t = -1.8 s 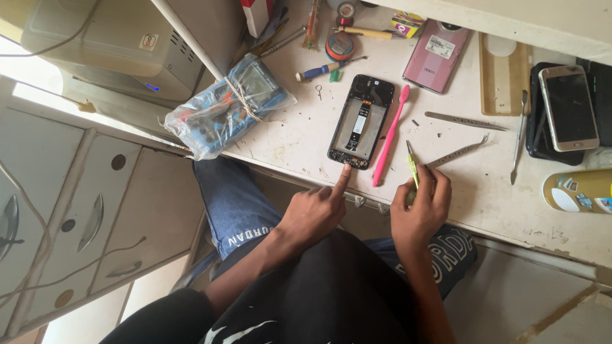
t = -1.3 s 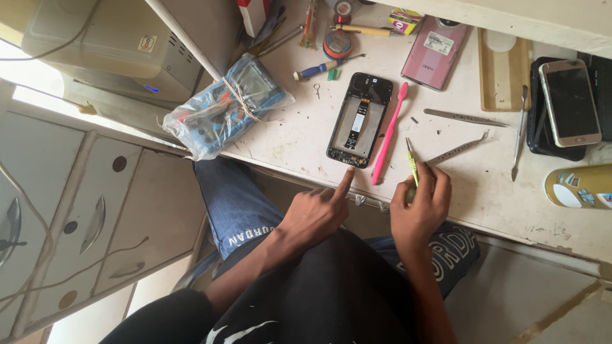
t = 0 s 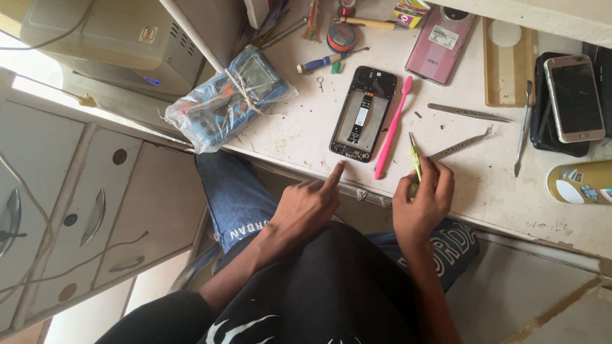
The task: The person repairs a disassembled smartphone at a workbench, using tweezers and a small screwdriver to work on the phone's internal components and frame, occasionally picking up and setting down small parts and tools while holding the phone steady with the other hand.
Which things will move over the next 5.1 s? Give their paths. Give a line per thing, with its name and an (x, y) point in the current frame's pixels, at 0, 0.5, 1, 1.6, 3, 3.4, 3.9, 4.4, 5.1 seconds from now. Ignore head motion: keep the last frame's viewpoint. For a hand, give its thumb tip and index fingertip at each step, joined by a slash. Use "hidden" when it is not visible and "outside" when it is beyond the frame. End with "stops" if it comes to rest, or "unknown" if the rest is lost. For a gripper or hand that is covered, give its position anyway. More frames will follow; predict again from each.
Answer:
yellow-green precision screwdriver: (416, 160) (418, 159) (420, 158) (412, 147) (403, 150) stops
right hand: (415, 173)/(421, 156) (414, 174)/(421, 156) (414, 174)/(420, 156) (403, 158)/(412, 147) (498, 74)/(502, 77) (384, 160)/(389, 155) (370, 158)/(376, 158) (374, 161)/(375, 154) (380, 168)/(372, 154)

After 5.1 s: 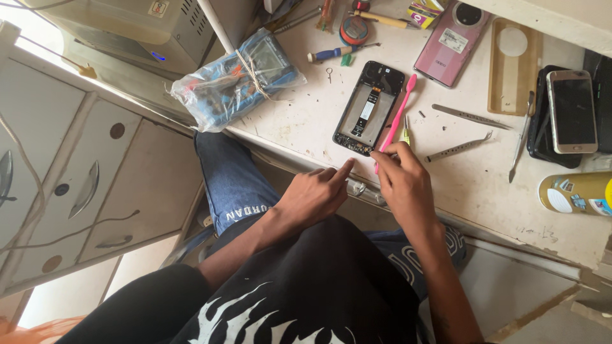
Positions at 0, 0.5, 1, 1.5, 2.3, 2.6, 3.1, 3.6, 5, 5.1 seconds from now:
curved metal tweezers: (459, 148) (459, 148) (459, 148) (462, 147) (447, 153) (413, 164) (407, 163) (404, 165) (388, 165) (388, 166)
right hand: (379, 164)/(374, 150) (377, 167)/(371, 151) (384, 165)/(379, 153) (419, 160)/(429, 157) (431, 161)/(440, 149) (401, 164)/(407, 157) (396, 162)/(401, 157) (394, 163)/(400, 159) (377, 163)/(385, 158) (378, 163)/(386, 159)

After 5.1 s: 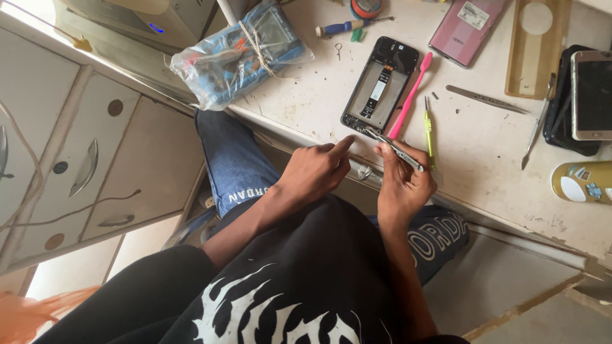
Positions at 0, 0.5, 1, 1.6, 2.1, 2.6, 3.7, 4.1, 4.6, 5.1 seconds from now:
curved metal tweezers: (396, 150) (394, 150) (431, 155) (421, 154) (415, 169) (428, 161) (456, 153) (449, 157) (525, 153) (551, 91)
left hand: (346, 162)/(352, 134) (346, 162)/(352, 134) (350, 163)/(357, 137) (357, 161)/(362, 137) (383, 161)/(400, 144) (394, 151)/(404, 138) (311, 124)/(311, 85) stops
right hand: (386, 147)/(395, 142) (383, 146)/(390, 144) (427, 152)/(432, 155) (422, 142)/(428, 153) (421, 156)/(423, 161) (416, 158)/(422, 149) (450, 159)/(459, 146) (447, 157)/(455, 146) (515, 143)/(522, 135) (542, 95)/(544, 88)

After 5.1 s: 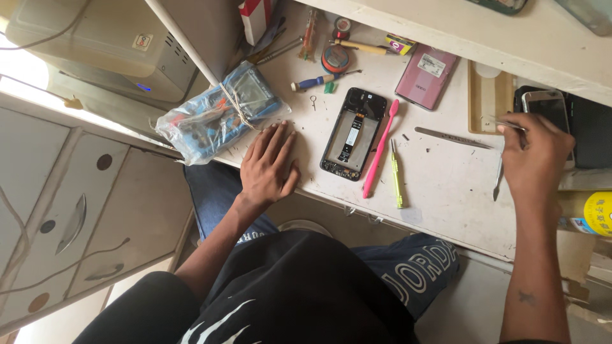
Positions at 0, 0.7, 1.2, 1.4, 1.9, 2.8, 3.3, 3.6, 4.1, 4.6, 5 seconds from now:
curved metal tweezers: (512, 125) (508, 126) (505, 124) (504, 122) (534, 113) (525, 110) (533, 123) (443, 181) (423, 211) (411, 225) (385, 227)
left hand: (294, 163)/(292, 132) (295, 163)/(293, 131) (295, 163)/(293, 130) (294, 164)/(293, 131) (295, 163)/(293, 131) (294, 163)/(293, 131) (295, 163)/(293, 131) (295, 157)/(296, 136) (365, 168)/(373, 179) (362, 182)/(365, 185) (342, 191)/(344, 195)
right hand: (504, 128)/(505, 122) (498, 128)/(495, 119) (508, 128)/(496, 118) (506, 128)/(495, 117) (522, 116)/(523, 112) (516, 111)/(519, 104) (516, 121)/(516, 118) (437, 179)/(440, 174) (415, 210)/(418, 202) (399, 221)/(402, 208) (376, 227)/(378, 216)

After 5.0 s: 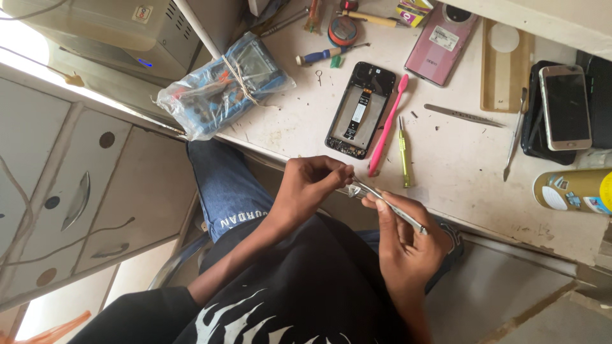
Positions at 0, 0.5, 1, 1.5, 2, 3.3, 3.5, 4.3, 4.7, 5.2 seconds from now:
curved metal tweezers: (390, 205) (388, 209) (394, 186) (390, 183) (389, 182) (385, 197) (384, 199) (394, 194) (448, 184) (459, 157)
left hand: (347, 170)/(349, 175) (346, 174)/(348, 177) (331, 174)/(333, 170) (340, 184)/(349, 164) (346, 178)/(356, 149) (337, 180)/(358, 152) (336, 181)/(358, 152) (333, 182)/(355, 152) (339, 185)/(351, 159) (340, 180)/(351, 156)
right hand: (382, 206)/(384, 194) (376, 208)/(379, 195) (387, 182)/(393, 176) (384, 180)/(389, 174) (383, 179)/(388, 172) (374, 194)/(380, 187) (373, 194)/(379, 187) (382, 191)/(387, 182) (442, 175)/(447, 175) (452, 176)/(459, 159)

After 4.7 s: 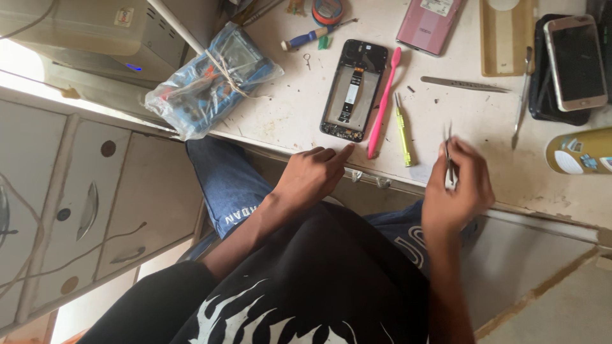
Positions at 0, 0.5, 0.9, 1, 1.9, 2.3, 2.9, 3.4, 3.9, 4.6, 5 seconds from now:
yellow-green precision screwdriver: (403, 130) (403, 130) (405, 131) (425, 138) (400, 141) (394, 140) (392, 140) (405, 151) (414, 165) (388, 152) (377, 147)
curved metal tweezers: (449, 159) (459, 130) stops
left hand: (341, 171)/(351, 143) (341, 166)/(350, 140) (341, 167)/(351, 139) (344, 168)/(353, 138) (346, 170)/(358, 137) (346, 171)/(358, 137) (347, 171)/(358, 137) (354, 179)/(364, 149) (355, 176)/(363, 143) (346, 175)/(348, 157) (348, 169)/(350, 157)
right hand: (446, 150)/(451, 149) (457, 150)/(463, 132) (412, 149)/(420, 148) (434, 145)/(439, 139) (417, 145)/(417, 130) (408, 142)/(408, 129) (408, 141)/(406, 128) (420, 153)/(419, 139) (436, 151)/(431, 142) (368, 146)/(376, 145) (360, 140)/(369, 137)

